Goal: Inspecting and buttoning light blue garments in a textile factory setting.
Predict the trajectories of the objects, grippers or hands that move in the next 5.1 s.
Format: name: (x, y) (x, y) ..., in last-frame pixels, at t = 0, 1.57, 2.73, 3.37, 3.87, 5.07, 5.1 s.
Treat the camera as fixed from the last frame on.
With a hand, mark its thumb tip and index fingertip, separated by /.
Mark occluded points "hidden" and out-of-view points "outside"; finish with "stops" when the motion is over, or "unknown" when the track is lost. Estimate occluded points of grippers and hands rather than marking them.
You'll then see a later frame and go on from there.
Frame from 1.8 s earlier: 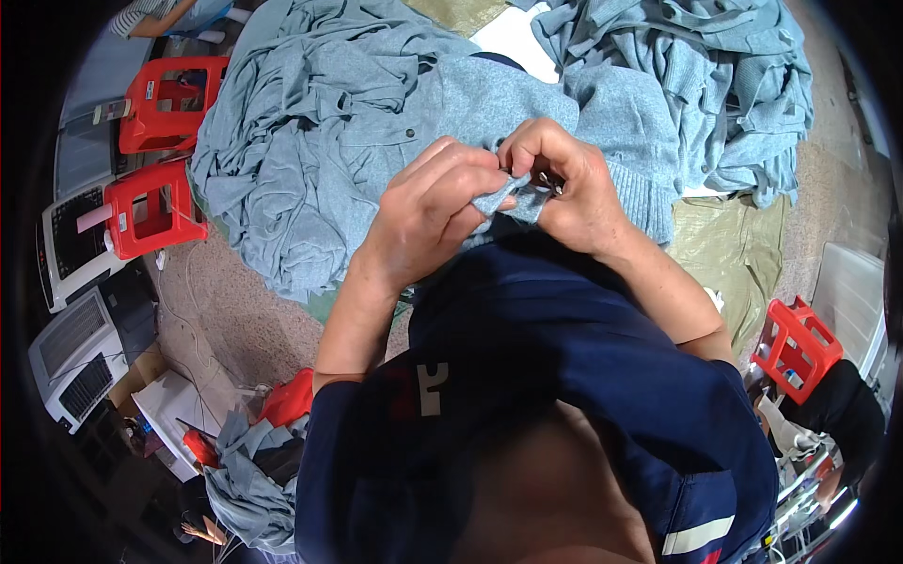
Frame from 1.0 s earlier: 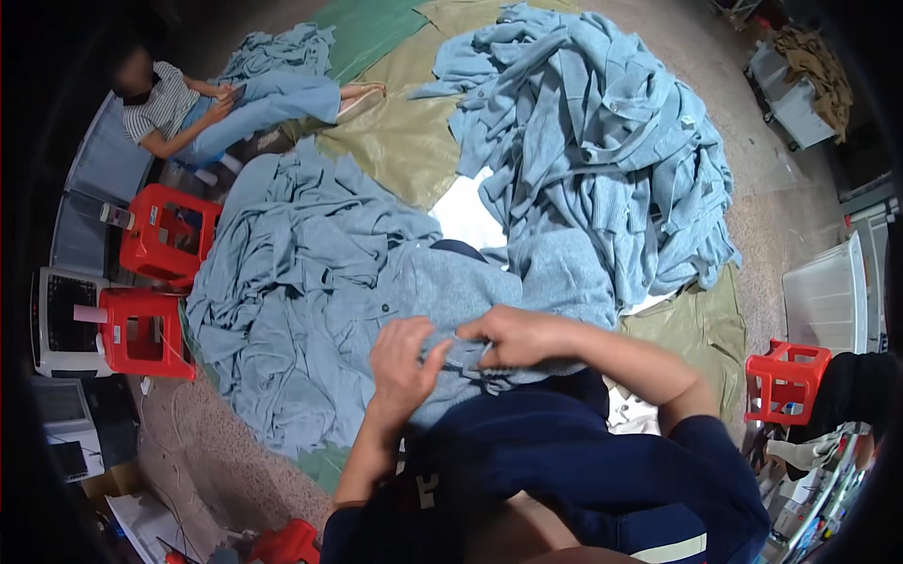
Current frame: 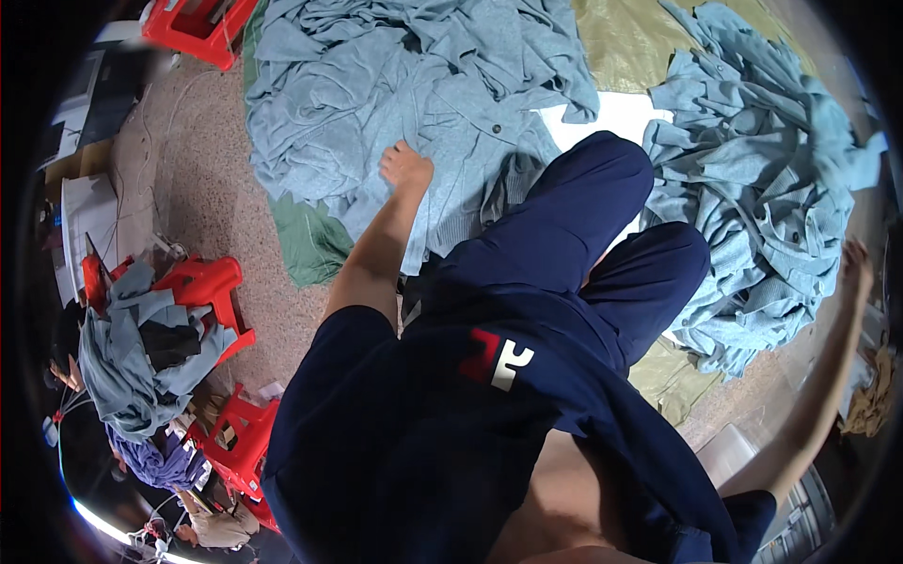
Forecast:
light blue knit cardigan: (451, 148) (630, 264) (564, 234) (570, 252) (593, 267) (603, 248) (599, 243)
left hand: (427, 159)/(403, 145) (526, 254)/(542, 240) (503, 194)/(521, 173) (467, 235)/(465, 209) (457, 219)/(454, 201) outside outside
right hand: (857, 246)/(854, 236) (823, 431)/(837, 421) (751, 398)/(748, 389) (756, 363)/(757, 356) (738, 358)/(738, 353) (804, 335)/(803, 329) (804, 335)/(803, 329)

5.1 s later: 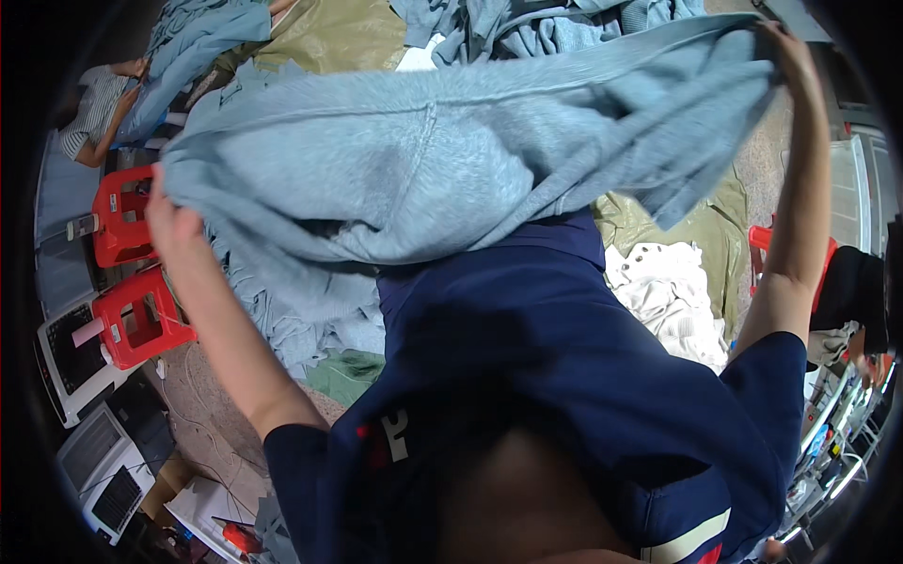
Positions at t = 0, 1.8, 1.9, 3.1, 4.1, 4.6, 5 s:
light blue knit cardigan: (451, 158) (424, 151) (425, 151) (433, 151) (439, 173) (431, 150) (420, 149)
black thread snips: hidden (470, 179) (470, 179) (487, 170) (561, 146) (487, 231) (462, 203)
left hand: (157, 167)/(173, 153) (429, 202)/(422, 178) (429, 202)/(423, 179) (444, 187)/(429, 180) (373, 254)/(368, 251) (426, 197)/(427, 185) (436, 213)/(424, 188)
right hand: (766, 20)/(763, 17) (441, 191)/(431, 174) (443, 192)/(433, 174) (459, 180)/(452, 162) (563, 149)/(544, 132) (460, 204)/(454, 195) (440, 199)/(440, 184)

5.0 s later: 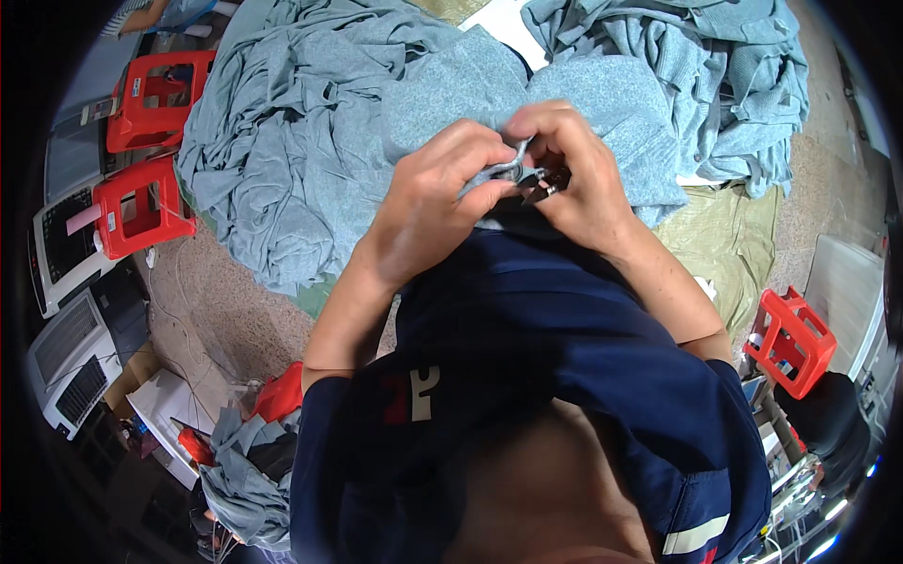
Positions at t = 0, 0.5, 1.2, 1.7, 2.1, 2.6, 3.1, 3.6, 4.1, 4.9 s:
light blue knit cardigan: (515, 110) (513, 103) (568, 133) (598, 136) (670, 147) (575, 128) (584, 119) (604, 109) (669, 128) (583, 122)
black thread snips: (543, 186) (570, 174) (585, 177) (606, 173) (648, 156) (582, 235) (557, 195) (556, 213) (623, 150) (562, 241)
left hand: (509, 186)/(506, 155) (507, 178)/(497, 171) (414, 227)/(404, 217) (341, 233)/(336, 223) (344, 208)/(345, 196) (559, 178)/(552, 150) (525, 196)/(513, 171) (512, 187)/(496, 192) (389, 226)/(381, 221) (525, 195)/(518, 163)
right hand: (518, 172)/(527, 157) (535, 173)/(547, 162) (579, 174)/(564, 156) (586, 182)/(580, 165) (629, 166)/(624, 145) (570, 190)/(581, 182) (528, 186)/(538, 168) (550, 190)/(551, 182) (605, 159)/(594, 134) (537, 200)/(554, 196)

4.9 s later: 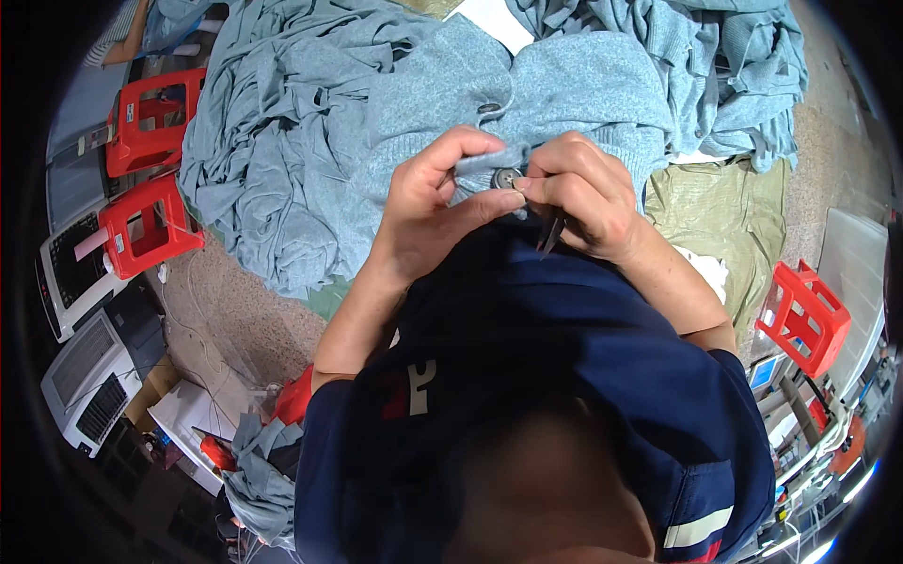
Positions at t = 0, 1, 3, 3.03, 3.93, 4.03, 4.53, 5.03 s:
light blue knit cardigan: (508, 113) (569, 63) hidden hidden outside stops
light blue knit cardigan: hidden hidden (396, 157) (392, 167) (350, 234) (344, 237) (281, 472) (269, 373)
black thread snips: (550, 231) (519, 226) hidden hidden (402, 142) (393, 138) hidden hidden
left hand: (509, 187)/(501, 154) (473, 189)/(475, 188) (374, 180)/(365, 188) (375, 184)/(366, 192) (387, 403)/(368, 390) (337, 478)/(335, 458) (191, 535)/(204, 515) (91, 454)/(83, 427)
right hand: (522, 191)/(539, 185) (503, 197)/(513, 196) unknown

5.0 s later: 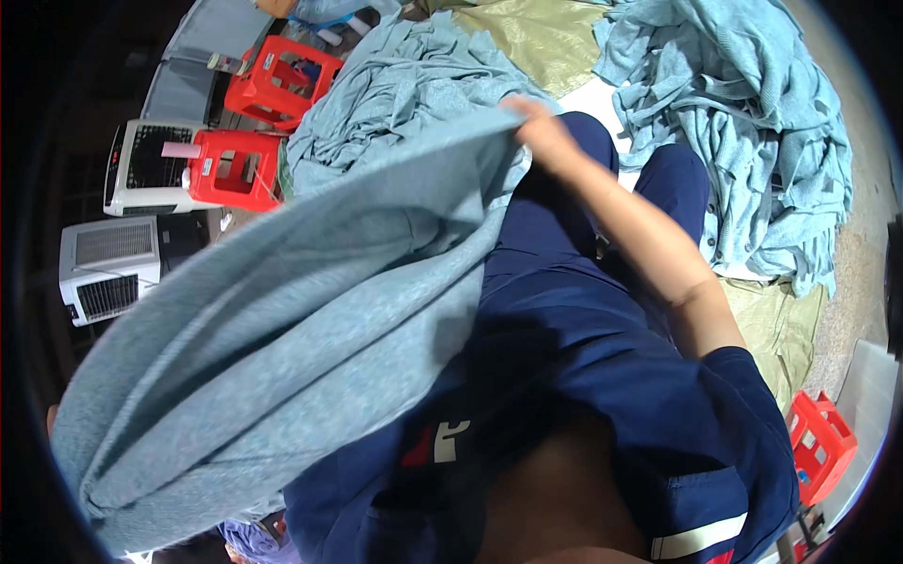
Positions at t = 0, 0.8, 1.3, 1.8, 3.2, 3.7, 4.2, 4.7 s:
light blue knit cardigan: (325, 310) (586, 162) (581, 156) (688, 159) (599, 159) (597, 162) (600, 156) (608, 159)
black thread snips: hidden (662, 267) hidden hidden (591, 263) (590, 252) (600, 215) (610, 205)
left hand: (106, 268)/(117, 243) (310, 106)/(337, 88) (355, 111)/(394, 97) (617, 111)/(620, 120) (565, 174)/(573, 171) (566, 203)/(566, 182) (567, 215)/(563, 188) (575, 211)/(567, 190)
right hand: (515, 130)/(491, 108) (657, 272)/(666, 234) (626, 235)/(620, 218) (711, 341)/(720, 282) (580, 213)/(578, 199) (583, 212)/(584, 202) (585, 210)/(575, 177) (590, 208)/(586, 190)

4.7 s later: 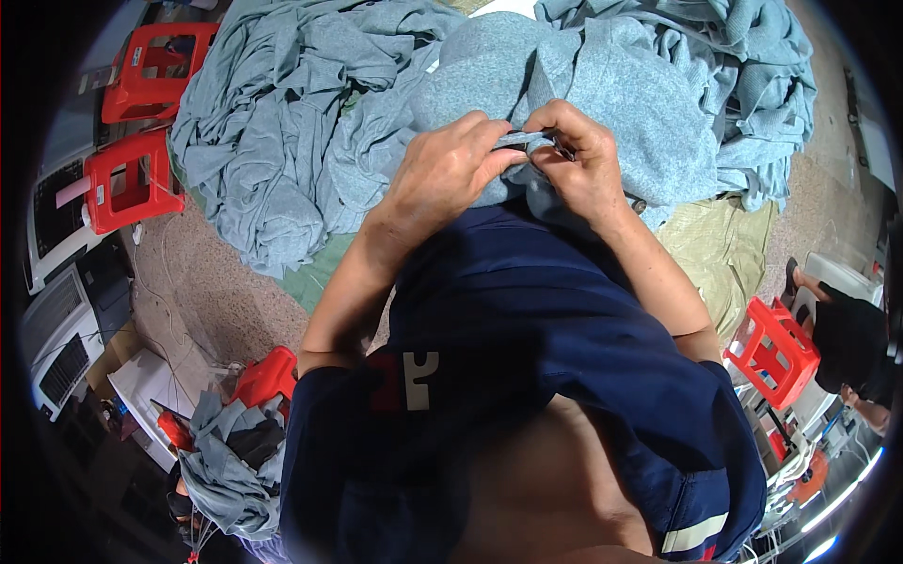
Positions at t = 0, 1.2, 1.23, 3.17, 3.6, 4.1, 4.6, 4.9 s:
light blue knit cardigan: (557, 92) (553, 116) (553, 117) (555, 94) (553, 117) (553, 97) (538, 92) (536, 90)
black thread snips: (562, 148) (587, 184) (585, 184) (564, 175) (638, 208) (570, 251) (549, 199) (569, 198)
left hand: (518, 160)/(505, 134) (407, 192)/(401, 189) (401, 192)/(395, 191) (495, 165)/(494, 155) (399, 195)/(393, 183) (538, 191)/(536, 171) (517, 192)/(504, 169) (511, 192)/(512, 183)
right hand: (535, 150)/(530, 131) (575, 188)/(579, 162) (575, 189)/(577, 164) (547, 175)/(554, 157) (612, 201)/(612, 181) (549, 209)/(560, 199) (520, 183)/(532, 168) (533, 183)/(551, 177)

